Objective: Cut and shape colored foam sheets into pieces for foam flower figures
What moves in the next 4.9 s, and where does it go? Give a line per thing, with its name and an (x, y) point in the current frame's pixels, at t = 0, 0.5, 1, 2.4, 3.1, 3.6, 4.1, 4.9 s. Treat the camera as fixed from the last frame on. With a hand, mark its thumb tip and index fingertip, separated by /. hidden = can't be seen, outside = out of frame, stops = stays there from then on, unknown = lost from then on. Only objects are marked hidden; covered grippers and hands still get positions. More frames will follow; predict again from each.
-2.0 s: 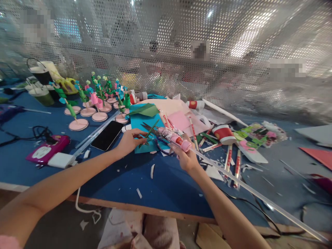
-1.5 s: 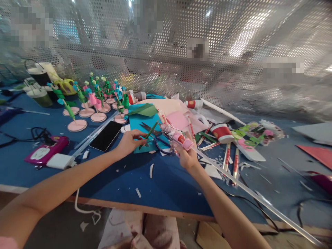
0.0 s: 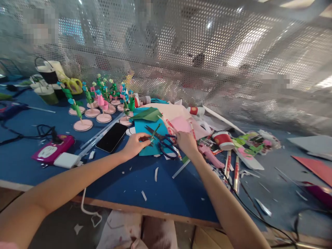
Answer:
thin green flower stem: (154, 133) (152, 129) (152, 129) (155, 131) (156, 134) (157, 132) (158, 135) (158, 144)
thin wooden stick: hidden (152, 127) (150, 132) (159, 121) (157, 122) (149, 136) (168, 125) hidden
left hand: (152, 142)/(152, 140) (152, 137)/(150, 135) (152, 137)/(150, 135) (155, 140)/(153, 139) (154, 144)/(155, 141) (155, 142)/(153, 140) (156, 146)/(153, 142) (159, 148)/(158, 145)
right hand: (177, 133)/(176, 138) (171, 137)/(168, 140) (168, 138)/(165, 144) (174, 134)/(173, 142) (172, 133)/(172, 141) (165, 139)/(166, 145) (175, 130)/(182, 124) (160, 139)/(164, 142)

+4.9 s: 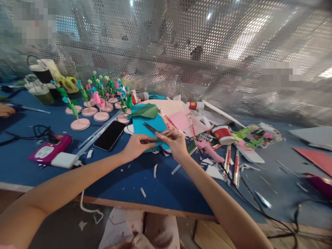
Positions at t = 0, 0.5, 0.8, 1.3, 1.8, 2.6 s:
thin green flower stem: (157, 141) (155, 139) (155, 140) (156, 139) (162, 136) (158, 140)
left hand: (157, 145)/(157, 141) (156, 144)/(157, 142) (158, 147)/(158, 143) (159, 146)/(158, 142) (149, 133)/(147, 132) (159, 151)/(153, 147)
right hand: (158, 136)/(163, 139) (154, 138)/(159, 140) (155, 140)/(160, 140) (155, 138)/(157, 139) (168, 128)/(165, 130) (161, 132)/(164, 136)

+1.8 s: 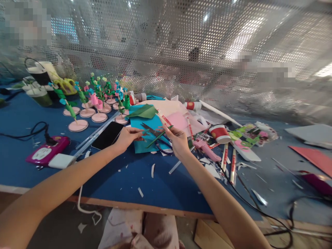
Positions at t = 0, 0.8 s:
left hand: (146, 133)/(144, 132) (156, 151)/(150, 147)
right hand: (164, 128)/(162, 130) (158, 132)/(161, 136)

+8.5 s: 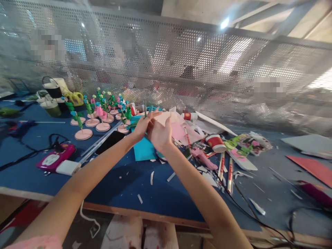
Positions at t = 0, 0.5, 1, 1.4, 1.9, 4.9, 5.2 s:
thin green flower stem: (151, 119) (148, 117) (140, 111) (149, 119) (159, 130) (153, 123) (146, 126)
dark-handled scissors: hidden (158, 146) (158, 146) (158, 146) (158, 146) (170, 140) (174, 143)
left hand: (153, 112)/(163, 111) (137, 103)/(149, 99) (137, 100)/(148, 95) (159, 115)/(160, 104) (154, 135)/(160, 130) (152, 127)/(156, 122) (144, 128)/(147, 127)
right hand: (168, 113)/(145, 112) (143, 211)/(97, 245) (134, 180)/(138, 186) (161, 127)/(159, 136) (161, 132)/(162, 137) (164, 138)/(166, 145) (172, 142)/(177, 148)

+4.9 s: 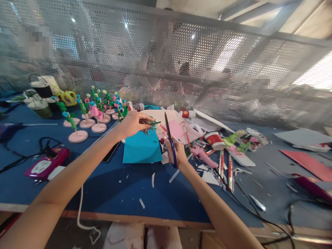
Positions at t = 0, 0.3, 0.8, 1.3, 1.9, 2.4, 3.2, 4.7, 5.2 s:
pink hot glue gun: (203, 156) (203, 156) (203, 156) (203, 156) (203, 156) (203, 156) (203, 156) (202, 153) (207, 145)
thin green flower stem: (152, 123) (145, 126) (140, 123) (135, 120) hidden hidden (134, 124) (160, 176) (149, 153)
blue foam sheet: (142, 145) (142, 145) (142, 145) (161, 124) (157, 120) (161, 121) (170, 127) (170, 134) (170, 134)
dark green foam sheet: (149, 122) (149, 122) (149, 122) (151, 109) (159, 106) (167, 101) (168, 109) stops
left hand: (151, 128)/(155, 122) (142, 128)/(146, 127) (139, 124)/(142, 123) (133, 120)/(134, 121) (126, 128)/(128, 125) (126, 124)/(128, 120) (137, 126)/(137, 122) (161, 176)/(153, 164) (152, 155)/(148, 153)
right hand: (164, 138)/(166, 145) (172, 142)/(177, 147) (148, 160)/(145, 140) (174, 136)/(170, 137) (173, 140)/(166, 128) (176, 137)/(173, 126) (178, 134)/(200, 126) (199, 153)/(204, 148) (206, 149)/(212, 144)

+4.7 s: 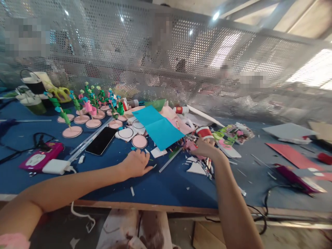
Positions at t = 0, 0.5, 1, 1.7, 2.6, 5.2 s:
pink hot glue gun: (193, 146) (197, 139) (187, 125) (169, 131) (170, 134) hidden
thin green flower stem: (152, 167) (142, 146) (136, 134) (139, 125) (138, 121) (138, 125)
left hand: (152, 168)/(146, 157) (144, 148)/(141, 146) (145, 126)/(140, 131) (146, 128)/(145, 125) (144, 127)/(142, 120) (145, 129)/(143, 125)
right hand: (190, 147)/(194, 141) (195, 143)/(201, 138) (186, 124)/(177, 126) (171, 134)/(167, 138) (163, 137)/(165, 146) unknown

